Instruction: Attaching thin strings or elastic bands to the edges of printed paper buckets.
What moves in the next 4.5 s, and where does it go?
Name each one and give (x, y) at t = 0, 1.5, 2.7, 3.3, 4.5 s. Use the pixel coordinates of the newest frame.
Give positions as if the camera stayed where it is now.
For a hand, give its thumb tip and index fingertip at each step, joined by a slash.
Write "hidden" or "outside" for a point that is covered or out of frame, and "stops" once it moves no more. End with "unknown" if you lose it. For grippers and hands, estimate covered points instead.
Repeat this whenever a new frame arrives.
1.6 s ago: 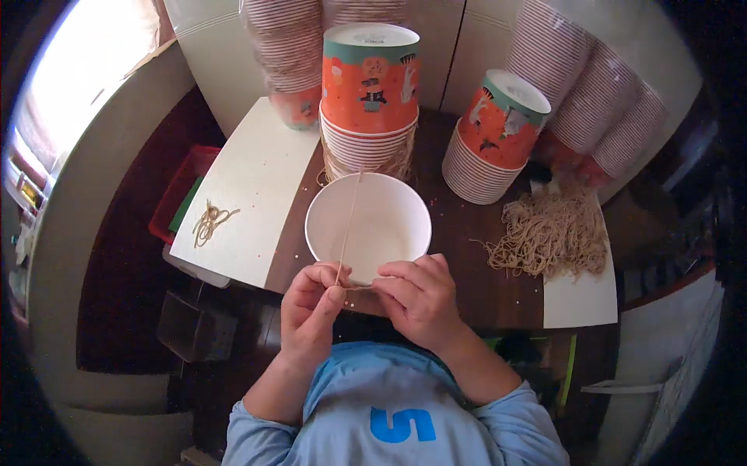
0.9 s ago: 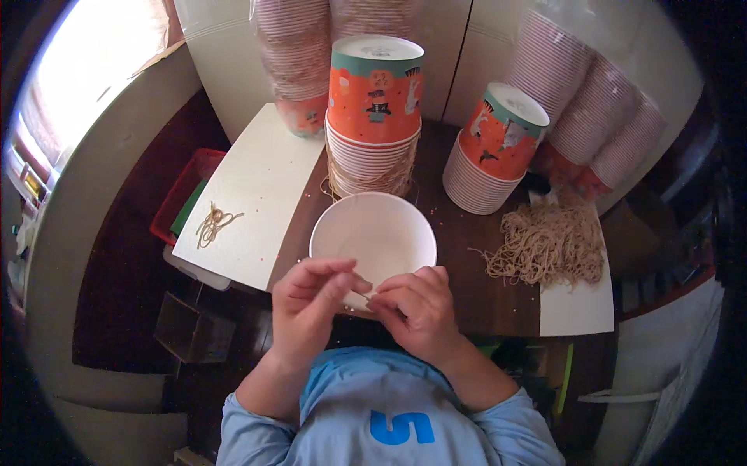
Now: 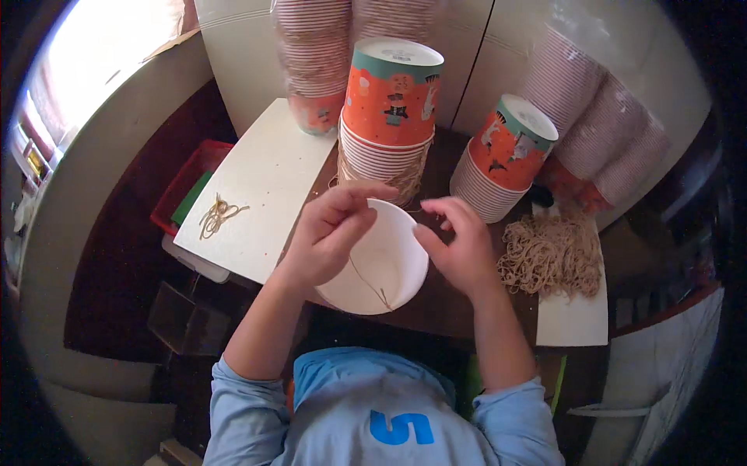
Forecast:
orange printed paper bucket: (371, 259) (397, 91) stops
orange printed paper bucket: (514, 143) (514, 143) (555, 120) (410, 272) (437, 274)
left hand: (369, 214)/(388, 190) (387, 152)/(347, 109) (352, 225)/(342, 193) (357, 242)/(368, 220) (480, 224)/(474, 229)
right hand: (416, 236)/(426, 209) (417, 141)/(436, 114) (628, 166)/(626, 155) (459, 274)/(448, 281) (493, 237)/(497, 230)

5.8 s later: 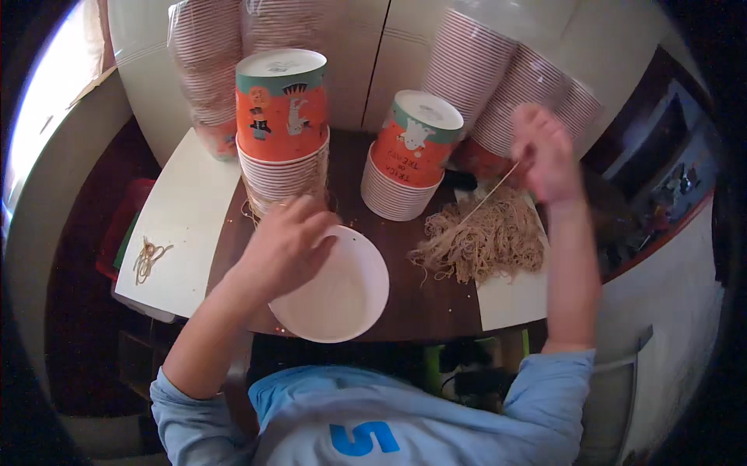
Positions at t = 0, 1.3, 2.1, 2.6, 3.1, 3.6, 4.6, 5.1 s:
orange printed paper bucket: (331, 285) (329, 276) (328, 274) (328, 279) (336, 286) (336, 286) (339, 245) (339, 244)
thin tan string: (490, 193) (580, 79) (653, 72) (343, 257) (303, 260) (296, 257) (334, 269) (311, 306)
left hand: (328, 241)/(335, 224) (268, 289)/(267, 260) (245, 280)/(247, 265) (272, 247)/(276, 237) (281, 263)/(289, 257) (282, 263)/(288, 257) (299, 289)/(303, 290) (300, 329)/(302, 330)
right hand: (516, 117)/(510, 119) (600, 28)/(594, 27) (650, 18)/(647, 14) (355, 250)/(355, 251) (307, 260)/(309, 262) (305, 257)/(308, 260) (369, 256)/(361, 244) (316, 340)/(313, 333)

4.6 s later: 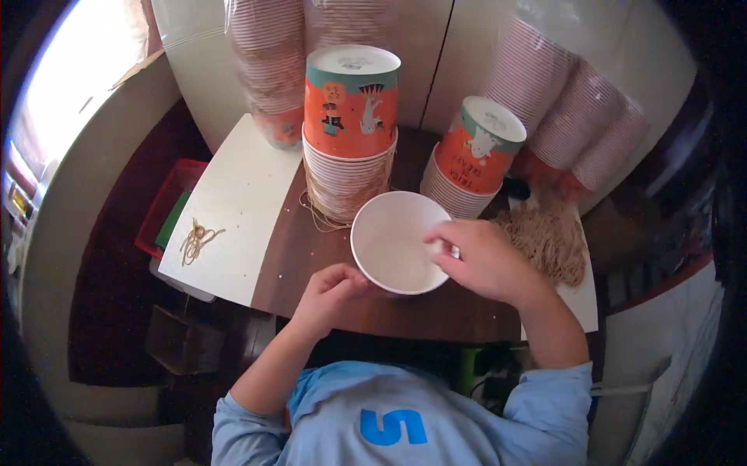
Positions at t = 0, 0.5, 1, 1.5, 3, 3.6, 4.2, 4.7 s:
orange printed paper bucket: (403, 245) (402, 244) (395, 244) (387, 244) (344, 244) stops
thin tan string: (397, 268) (369, 301) (372, 304) (375, 301) (360, 307) stops
left hand: (359, 284)/(363, 285) (356, 322)/(358, 324) (368, 329)/(367, 310) (365, 305)/(365, 296) (356, 307)/(358, 307) (357, 309)/(354, 308) (359, 313)/(358, 311) (358, 313)/(351, 304)
right hand: (434, 260)/(427, 246) (367, 334)/(365, 327) (376, 321)/(377, 314) (381, 310)/(385, 303) (371, 303)/(370, 295) (371, 307)/(373, 300) (368, 306)/(359, 304) (374, 300)/(365, 299)

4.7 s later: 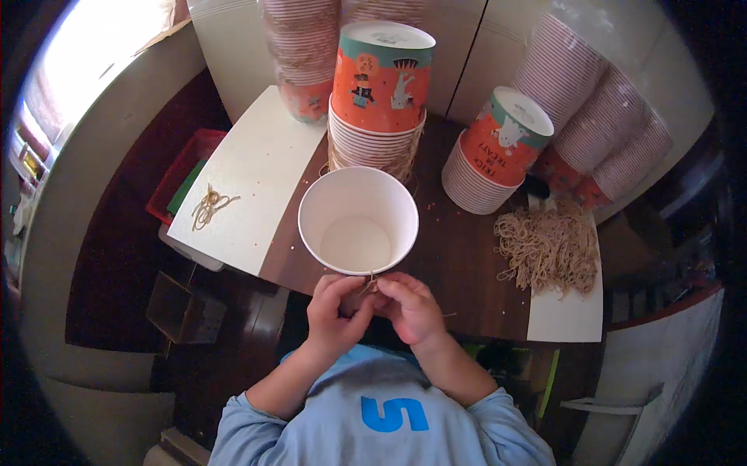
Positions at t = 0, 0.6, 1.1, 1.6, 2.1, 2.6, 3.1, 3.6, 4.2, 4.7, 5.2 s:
orange printed paper bucket: (358, 221) (355, 221) (350, 225) (353, 225) (343, 239) (329, 251) (374, 272) (442, 252) (433, 253) (433, 251) (442, 246)
thin tan string: (371, 285) (366, 283) (367, 283) (366, 291) (366, 308) (369, 324) (403, 332) (365, 293) (400, 260) (395, 277) (393, 288)
left hand: (367, 293)/(362, 283) (362, 297)/(361, 290) (355, 289)/(354, 284) (358, 307)/(361, 305) (371, 335)/(372, 333) (363, 348)/(365, 348) (369, 365)/(379, 364) (291, 308)/(298, 319) (372, 248)/(392, 279) (376, 290)/(382, 302) (379, 300)/(383, 299)
right hand: (385, 281)/(377, 280) (375, 280)/(365, 277) (378, 280)/(379, 276) (384, 283)/(386, 274) (371, 305)/(369, 293) (370, 320)/(364, 310) (433, 307)/(427, 300) (497, 252)/(476, 230) (430, 246)/(427, 245) (439, 267)/(441, 239) (399, 300)/(392, 281)

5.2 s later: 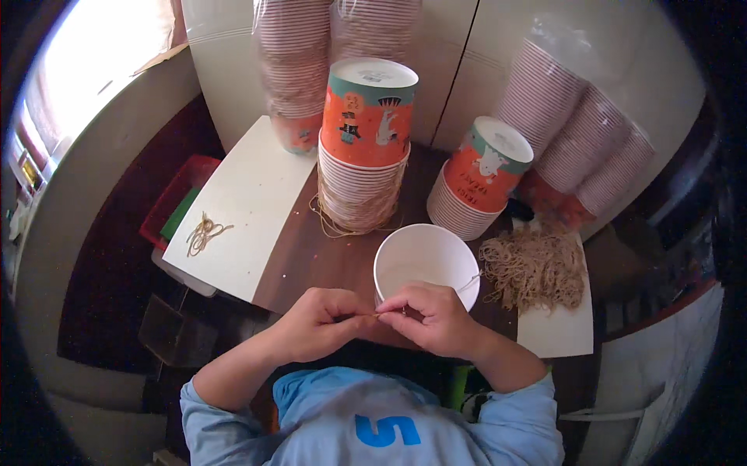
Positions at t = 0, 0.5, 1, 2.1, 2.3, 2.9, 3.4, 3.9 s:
orange printed paper bucket: (426, 273) (426, 273) (426, 273) (390, 303) (389, 307) (391, 311) (416, 300) (418, 298)
thin tan string: (381, 312) (458, 289) (463, 284) (422, 328) (417, 326) (420, 327) (444, 306) (450, 314)
left hand: (367, 324)/(371, 323) (376, 319)/(379, 324) (376, 326)/(382, 316) (352, 270)/(366, 257) (356, 268)/(366, 261) (367, 267)/(360, 265) (368, 279)/(359, 272) (381, 287)/(357, 282)
right hand: (386, 323)/(379, 306) (393, 325)/(393, 316) (405, 321)/(406, 313) (438, 287)/(441, 287) (438, 292)/(442, 291) (437, 293)/(439, 292) (435, 265)/(435, 264) (433, 264)/(434, 260)

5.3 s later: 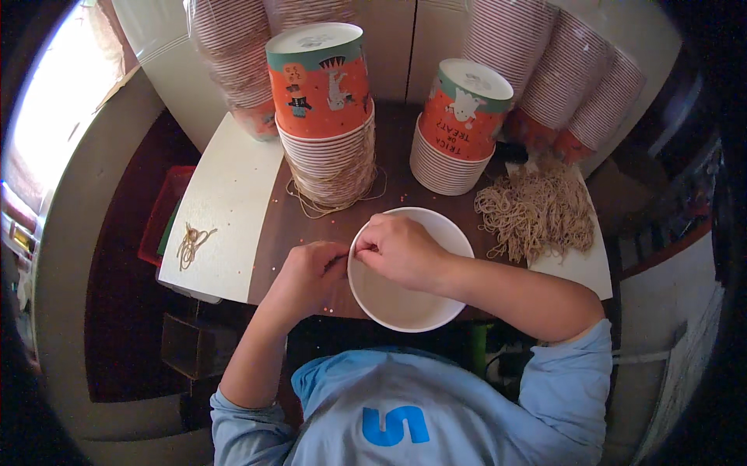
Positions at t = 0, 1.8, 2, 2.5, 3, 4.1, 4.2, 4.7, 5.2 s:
orange printed paper bucket: (410, 271) (392, 222) (391, 226) (386, 218) (343, 227) stops
thin tan string: (353, 256) (355, 258) (351, 264) (365, 276) (349, 285) (348, 277) (347, 277) (344, 283) (342, 285)
left hand: (344, 262)/(350, 252) (352, 274)/(355, 273) (358, 285)/(354, 278) (360, 290)/(357, 287) (354, 300)/(347, 294) (351, 300)/(343, 294) (352, 301)/(344, 295) (342, 299)/(336, 292) (340, 294)/(337, 293)
right hand: (362, 253)/(362, 252) (376, 269)/(378, 261) (383, 279)/(390, 272) (381, 286)/(380, 275) (369, 287)/(355, 285) (370, 282)/(352, 282) (369, 281)/(353, 283) (372, 280)/(360, 277) (380, 275)/(387, 273)

